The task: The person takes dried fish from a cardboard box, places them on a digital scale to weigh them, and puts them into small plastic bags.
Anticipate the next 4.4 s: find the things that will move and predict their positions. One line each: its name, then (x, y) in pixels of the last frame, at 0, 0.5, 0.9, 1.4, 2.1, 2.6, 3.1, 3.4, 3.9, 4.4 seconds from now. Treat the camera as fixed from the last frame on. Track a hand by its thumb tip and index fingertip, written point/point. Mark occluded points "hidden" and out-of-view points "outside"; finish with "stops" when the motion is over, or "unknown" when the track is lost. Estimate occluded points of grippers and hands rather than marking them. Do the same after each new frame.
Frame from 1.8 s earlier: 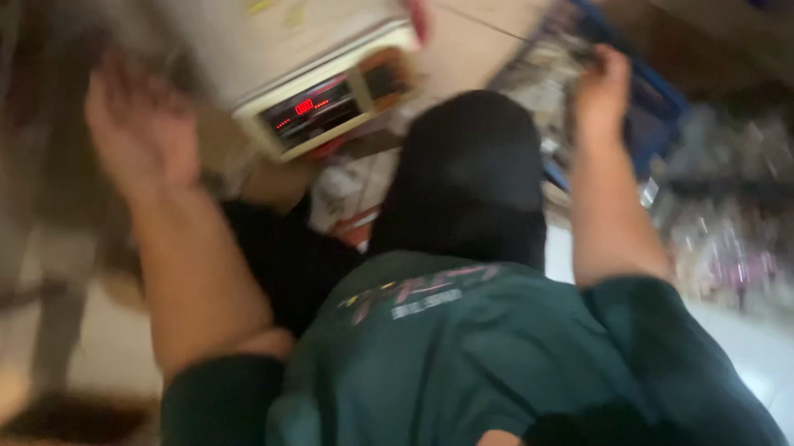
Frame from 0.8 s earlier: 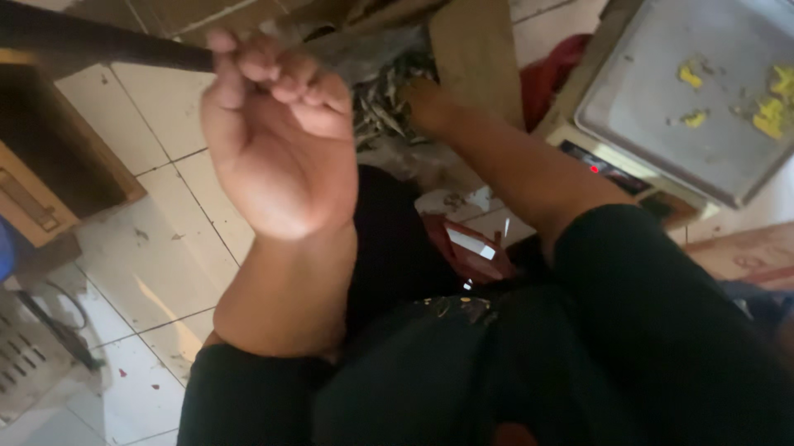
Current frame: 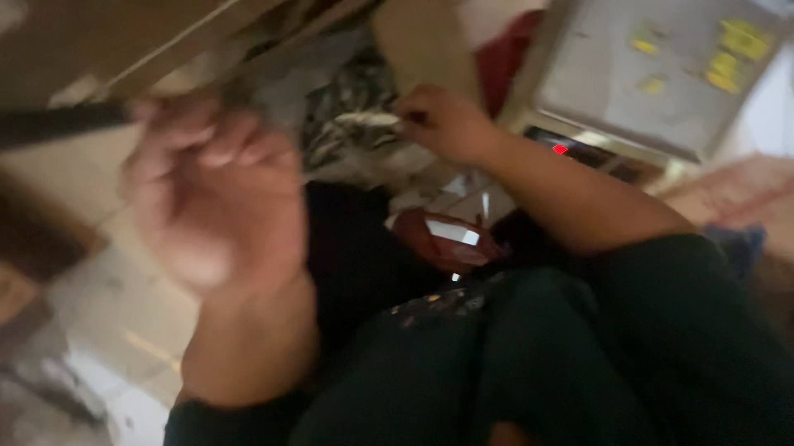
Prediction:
long slender dried fish: (370, 119) (607, 92) (616, 74) stops
small bunch of dried fish: hidden hidden hidden hidden hidden hidden (338, 114) (428, 109) (656, 90) (634, 86)
left hand: (160, 154)/(160, 154) (221, 168)/(227, 168) (229, 162)/(236, 162) (192, 187)/(202, 188) (213, 146)/(211, 150) (210, 140)/(209, 141) (208, 137)/(210, 136) (234, 144)/(241, 135) (350, 119)/(364, 111) (313, 125)/(336, 137)
right hand: (414, 131)/(413, 119) (646, 117)/(644, 100) (644, 136)/(640, 118) (392, 156)/(382, 141) (333, 151)/(334, 121) (325, 146)/(324, 114) (342, 121)/(347, 111) (448, 102)/(443, 87) (706, 91)/(704, 100) unknown

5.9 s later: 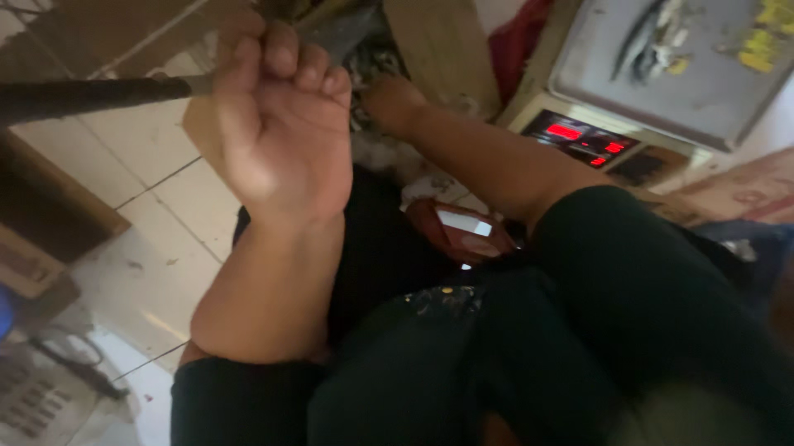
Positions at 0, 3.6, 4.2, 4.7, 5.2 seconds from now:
left hand: (244, 63)/(257, 47) (117, 153)/(158, 140) (70, 101)/(103, 104) (80, 100)/(126, 100) (137, 111)/(141, 79)
right hand: (385, 114)/(381, 109) (381, 121)/(375, 101) (367, 125)/(361, 101) (361, 110)/(363, 104) (515, 135)/(518, 125)

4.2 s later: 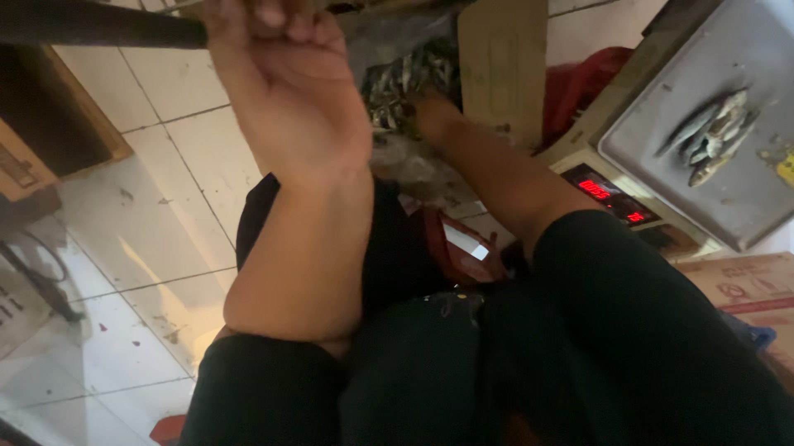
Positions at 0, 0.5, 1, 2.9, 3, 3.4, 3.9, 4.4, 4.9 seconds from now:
left hand: (222, 15)/(255, 28) (230, 16)/(274, 31) (275, 45)/(287, 14) (409, 80)/(444, 54) (395, 98)/(441, 79) unknown
right hand: (413, 123)/(413, 98) (408, 107)/(410, 101) (575, 169)/(575, 160) unknown

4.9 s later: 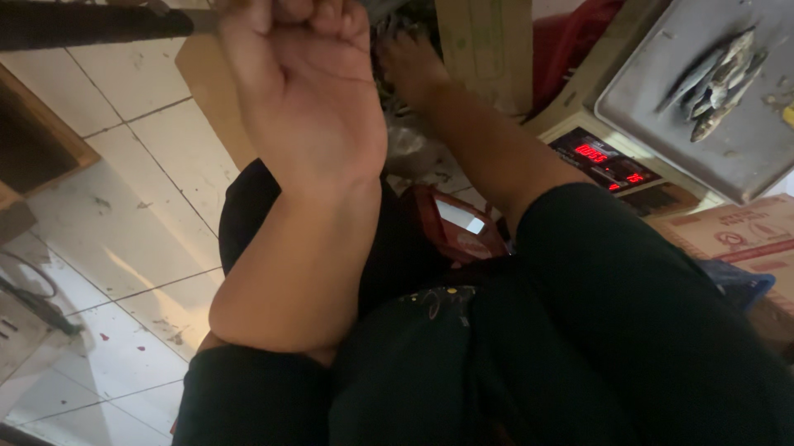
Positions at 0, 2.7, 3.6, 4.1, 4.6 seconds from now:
small clear plastic bag: hidden hidden (715, 441) outside outside
left hand: (243, 14)/(284, 39) (563, 133)/(565, 106) outside outside outside
right hand: (396, 79)/(383, 48) outside outside outside outside

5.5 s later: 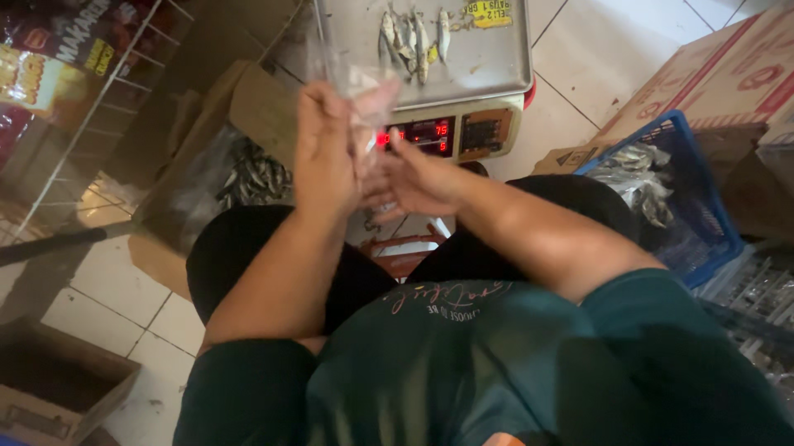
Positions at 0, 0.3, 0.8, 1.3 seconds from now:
small clear plastic bag: (362, 109) (372, 102) (362, 128) (384, 90)
left hand: (331, 104)/(334, 105) (311, 97)/(322, 97) (315, 100)/(326, 96) (287, 77)/(299, 78)
right hand: (397, 129)/(350, 161) (410, 111)/(390, 106) (403, 93)/(375, 92) (466, 54)/(459, 53)

